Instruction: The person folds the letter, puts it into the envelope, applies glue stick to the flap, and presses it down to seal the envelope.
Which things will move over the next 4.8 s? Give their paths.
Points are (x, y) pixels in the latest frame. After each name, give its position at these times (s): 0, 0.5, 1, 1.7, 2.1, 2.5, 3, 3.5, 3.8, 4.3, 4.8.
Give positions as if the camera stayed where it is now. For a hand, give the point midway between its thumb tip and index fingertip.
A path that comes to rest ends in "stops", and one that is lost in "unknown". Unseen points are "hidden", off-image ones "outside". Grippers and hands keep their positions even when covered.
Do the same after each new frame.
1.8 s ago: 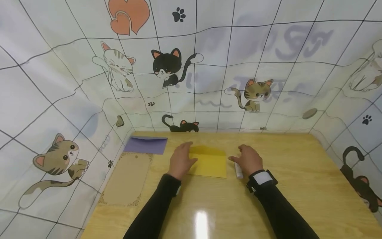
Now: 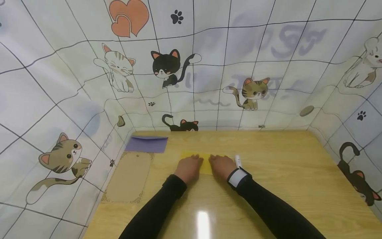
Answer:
yellow envelope: (205, 164) (204, 161) (204, 158) (195, 146) (196, 141) stops
tan letter paper: (129, 177) (129, 177) (129, 177) (129, 177) (129, 177) (129, 177) (139, 176) (186, 199) (193, 194) (200, 187) (200, 183)
left hand: (203, 162) (204, 163) (204, 159) (194, 160) (196, 154) (182, 158) (156, 188) (169, 178) (180, 183) (185, 178) (189, 168)
right hand: (213, 163) (209, 162) (211, 161) (204, 165) (202, 172) (201, 198) (201, 199) (206, 196) (209, 193) (218, 185) (216, 184)

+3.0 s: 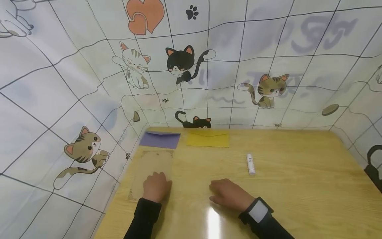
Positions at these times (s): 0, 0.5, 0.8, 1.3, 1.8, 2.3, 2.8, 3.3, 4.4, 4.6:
tan letter paper: (152, 171) (197, 195) (204, 191) (211, 185) (212, 181) (213, 180) (214, 174) (217, 159) (217, 171) (216, 170)
left hand: (168, 183) (181, 174) (191, 180) (197, 175) (201, 165) (197, 167) (200, 165) (202, 155) (198, 152) (200, 152)
right hand: (213, 197) (218, 194) (221, 191) (230, 184) (228, 182) (229, 180) (234, 165) (236, 159) (242, 156) (240, 156)

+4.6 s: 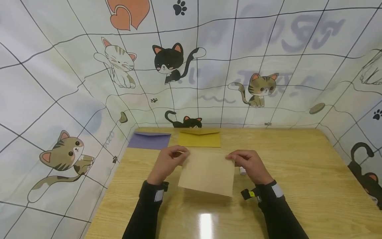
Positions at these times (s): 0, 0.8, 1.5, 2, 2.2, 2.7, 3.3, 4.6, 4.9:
tan letter paper: (207, 173) (207, 176) (209, 179) (210, 181) (209, 179) (209, 180) (213, 184) (199, 177) (189, 171)
left hand: (190, 154) (200, 153) (200, 154) (198, 155) (197, 155) (196, 157) (206, 168) (186, 153) (179, 148)
right hand: (232, 158) (219, 159) (220, 158) (226, 159) (226, 157) (224, 157) (215, 165) (225, 174) (236, 164)

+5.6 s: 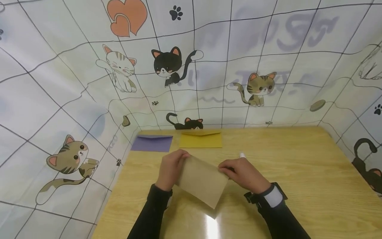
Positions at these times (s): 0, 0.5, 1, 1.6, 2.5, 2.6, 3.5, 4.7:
tan letter paper: (202, 181) (201, 170) (208, 175) (207, 172) (215, 177) (214, 178) (206, 158) (210, 158)
left hand: (192, 156) (183, 150) (197, 155) (193, 151) (207, 171) (208, 170) (195, 153) (201, 157)
right hand: (222, 171) (227, 160) (221, 159) (228, 158) (225, 152) (226, 151) (229, 148) (224, 149)

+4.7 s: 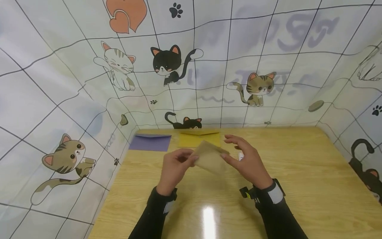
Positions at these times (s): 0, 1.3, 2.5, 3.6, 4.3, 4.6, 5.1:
tan letter paper: (209, 157) (215, 175) (213, 177) (206, 184) (213, 171) (210, 173) (212, 170)
left hand: (200, 156) (204, 162) (204, 161) (211, 168) (203, 174) (208, 172) (200, 172)
right hand: (224, 149) (220, 159) (223, 160) (211, 166) (217, 163) (213, 163) (221, 159)

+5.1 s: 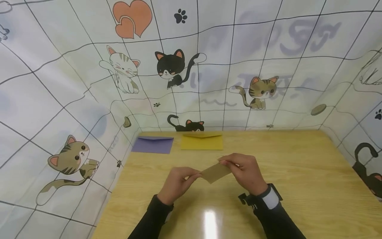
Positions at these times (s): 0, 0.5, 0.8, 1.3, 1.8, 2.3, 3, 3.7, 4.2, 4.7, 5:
tan letter paper: (215, 173) (208, 168) (208, 170) (204, 158) (211, 156) (219, 173) (204, 185) (189, 182) (218, 149) (222, 148) (215, 156)
purple envelope: (153, 145) (153, 145) (153, 145) (153, 145) (153, 145) (154, 146) (163, 172) (178, 155) (199, 167) (199, 164) (198, 163)
left hand: (203, 175) (194, 168) (195, 169) (192, 162) (197, 165) (172, 156) (162, 174) (176, 161) (195, 165) stops
right hand: (224, 161) (224, 164) (226, 164) (226, 156) (226, 159) (225, 168) (212, 183) (199, 181) (229, 153) (232, 151) (221, 158)

